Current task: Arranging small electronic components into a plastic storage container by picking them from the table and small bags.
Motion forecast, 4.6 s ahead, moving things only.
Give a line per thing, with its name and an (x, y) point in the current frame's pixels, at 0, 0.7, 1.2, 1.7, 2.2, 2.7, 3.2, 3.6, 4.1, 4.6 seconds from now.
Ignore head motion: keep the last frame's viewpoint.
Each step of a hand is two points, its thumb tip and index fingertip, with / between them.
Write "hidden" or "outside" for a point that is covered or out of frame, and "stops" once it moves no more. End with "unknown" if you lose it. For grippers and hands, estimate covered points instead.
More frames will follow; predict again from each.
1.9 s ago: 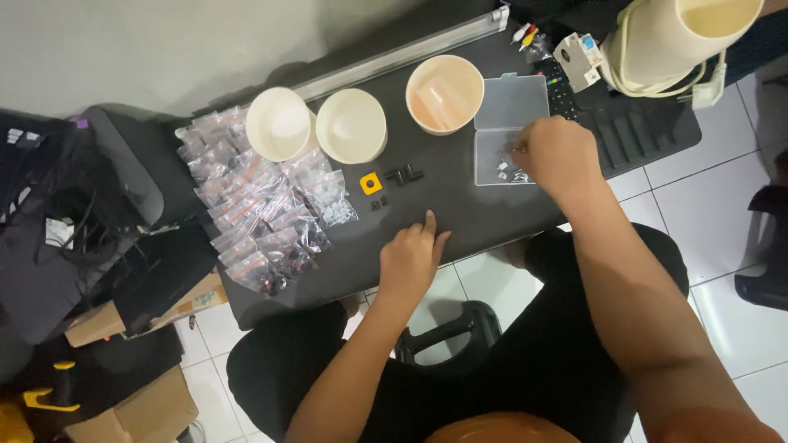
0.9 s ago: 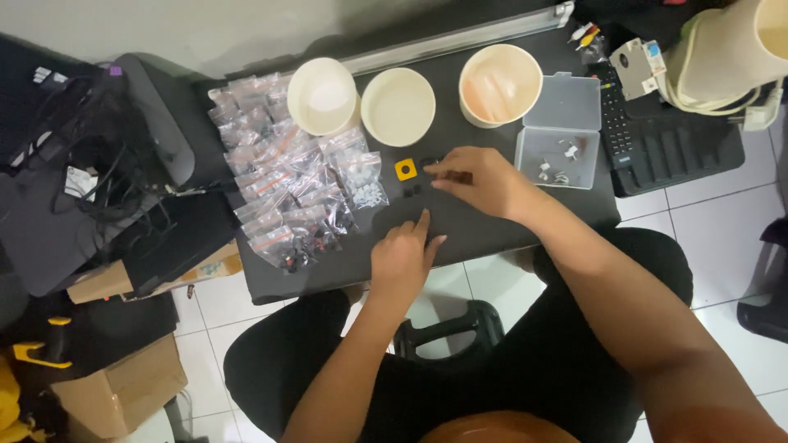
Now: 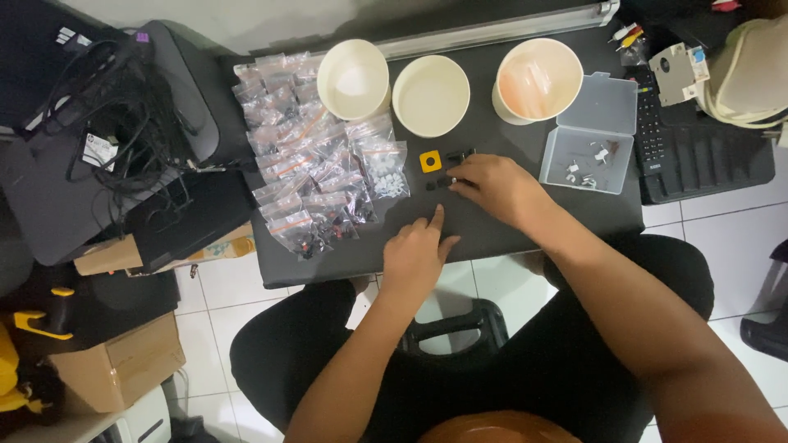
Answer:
small white component: hidden hidden hidden (542, 184) (529, 200) (494, 189) (466, 189) (465, 180) stops
left hand: (456, 238)/(439, 212) (479, 237)/(460, 211) (488, 234)/(469, 211) (486, 238)/(468, 210) (484, 241)/(469, 210) stops
right hand: (452, 184)/(451, 177) (577, 163)/(569, 161) (586, 161)/(582, 156) (556, 168)/(548, 168) (536, 207)/(531, 200) (497, 196)/(496, 189) (466, 188)/(466, 180) (466, 186)/(464, 175) (482, 184)/(480, 174) (603, 164)/(602, 159)

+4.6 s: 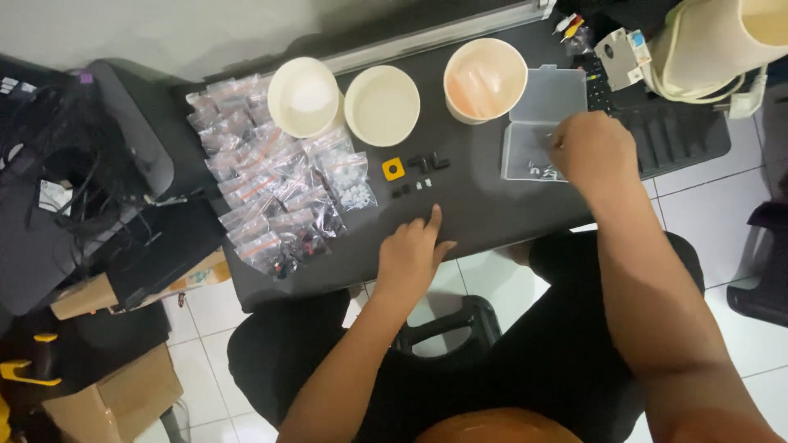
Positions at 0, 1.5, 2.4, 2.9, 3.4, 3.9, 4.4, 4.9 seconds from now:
right hand: (562, 152)/(561, 148) (446, 190)/(442, 183) (442, 180)/(445, 171) (439, 179)/(434, 174) (452, 177)/(449, 172) (449, 195)/(449, 190) (452, 195)/(454, 190) (451, 190)/(454, 185)

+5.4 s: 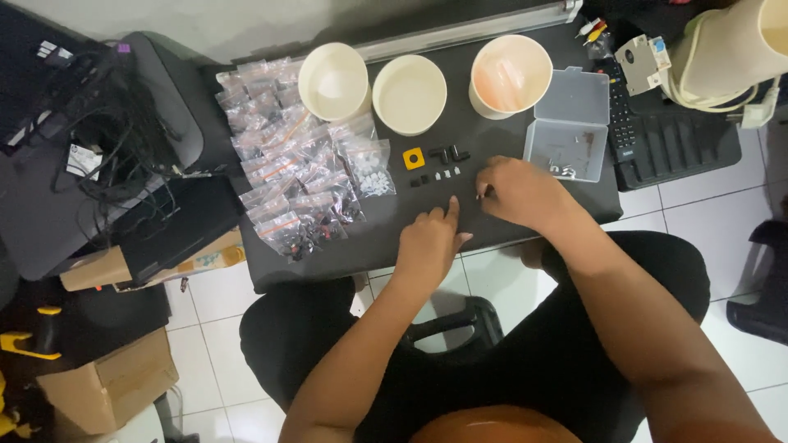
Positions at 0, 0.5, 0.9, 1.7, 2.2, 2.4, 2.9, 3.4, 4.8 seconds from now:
small white component: (479, 196) (470, 169) stops
left hand: (466, 235)/(452, 204) (467, 236)/(453, 204) (467, 235)/(453, 202) (467, 237)/(453, 203) (466, 237)/(454, 204) (467, 235)/(453, 203) (469, 235)/(453, 204) (478, 240)/(468, 207) (412, 257)/(392, 226)
right hand: (488, 196)/(484, 191) (473, 173)/(472, 168) (471, 174)/(467, 168) (472, 175)/(477, 168) (475, 175)/(472, 168) (472, 176)/(469, 168) (527, 150)/(532, 145) (554, 168)/(561, 165) (423, 200)/(421, 197)

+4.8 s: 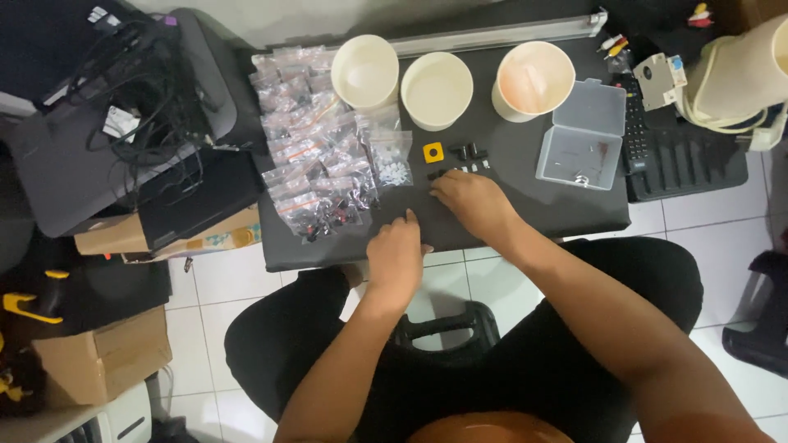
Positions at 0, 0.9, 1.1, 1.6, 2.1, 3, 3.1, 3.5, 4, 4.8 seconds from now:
small clear zip bag: hidden hidden hidden hidden hidden hidden hidden hidden (539, 100) (467, 192)
left hand: (425, 248)/(407, 217) (435, 240)/(417, 212) (434, 240)/(419, 212) (440, 237)/(418, 211) (440, 240)/(417, 212) (456, 230)/(440, 205) (475, 229)/(466, 208) (501, 236)/(492, 213) (494, 235)/(486, 213) (473, 190)/(473, 179)
right hand: (439, 193)/(438, 190) (438, 200)/(436, 193) (442, 198)/(444, 197) (440, 200)/(436, 194) (433, 196)/(436, 191) (495, 157)/(500, 155) (537, 134)/(539, 131) (537, 93)/(549, 90) (546, 98)/(541, 110) (480, 193)/(472, 183)

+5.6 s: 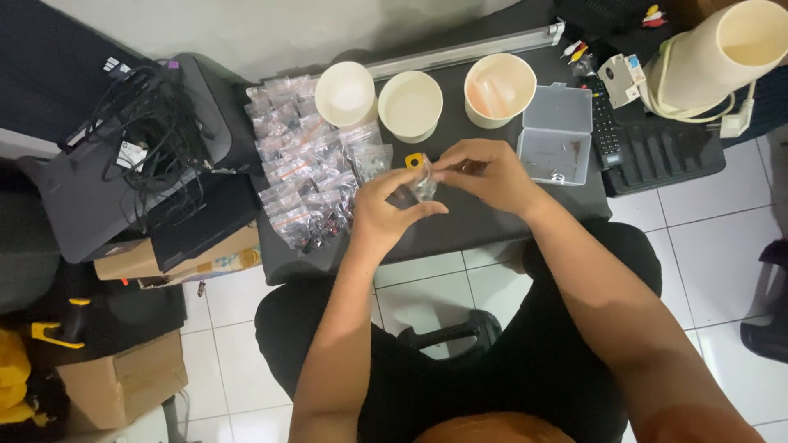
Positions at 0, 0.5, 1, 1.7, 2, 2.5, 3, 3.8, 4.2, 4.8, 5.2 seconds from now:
small clear zip bag: (424, 182) (413, 191) (415, 193) (419, 183) (418, 187) (418, 179) (416, 175) (406, 183) (407, 190) (399, 187) (394, 187)
left hand: (449, 202)/(428, 171) (427, 193)/(410, 171) (419, 192)/(412, 176) (421, 182)/(414, 164) (416, 177)/(408, 170) (443, 200)/(418, 155) (440, 192)/(406, 142) (423, 198)/(402, 161) (428, 203)/(410, 170) (413, 200)/(394, 166) (410, 200)/(391, 165)
right hand: (436, 178)/(430, 168) (422, 187)/(413, 168) (421, 175)/(413, 163) (424, 176)/(422, 153) (428, 168)/(424, 161) (430, 169)/(425, 158) (426, 172)/(420, 155) (457, 164)/(460, 162) (422, 180)/(417, 174) (428, 195)/(434, 193) (421, 203)/(427, 197)

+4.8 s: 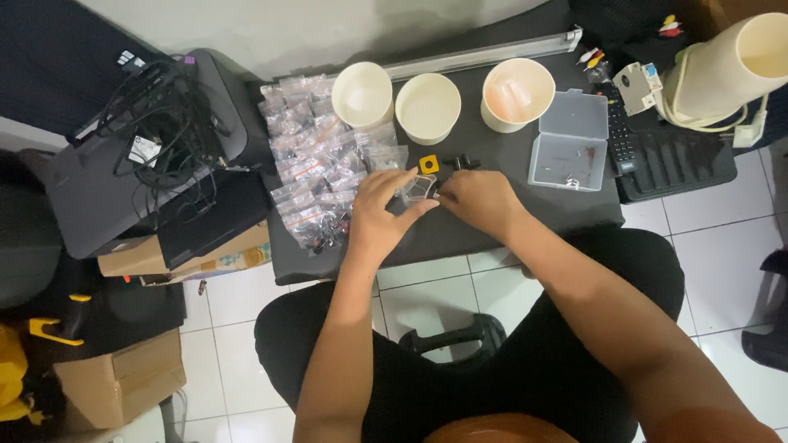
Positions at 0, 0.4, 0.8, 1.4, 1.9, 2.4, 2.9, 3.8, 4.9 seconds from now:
right hand: (443, 198)/(450, 197) (437, 206)/(443, 200) (441, 194)/(440, 188) (454, 166)/(453, 164) (478, 174)/(477, 168) (457, 164)/(455, 160) (461, 160)/(459, 154) (437, 183)/(430, 177) (431, 182)/(426, 175)

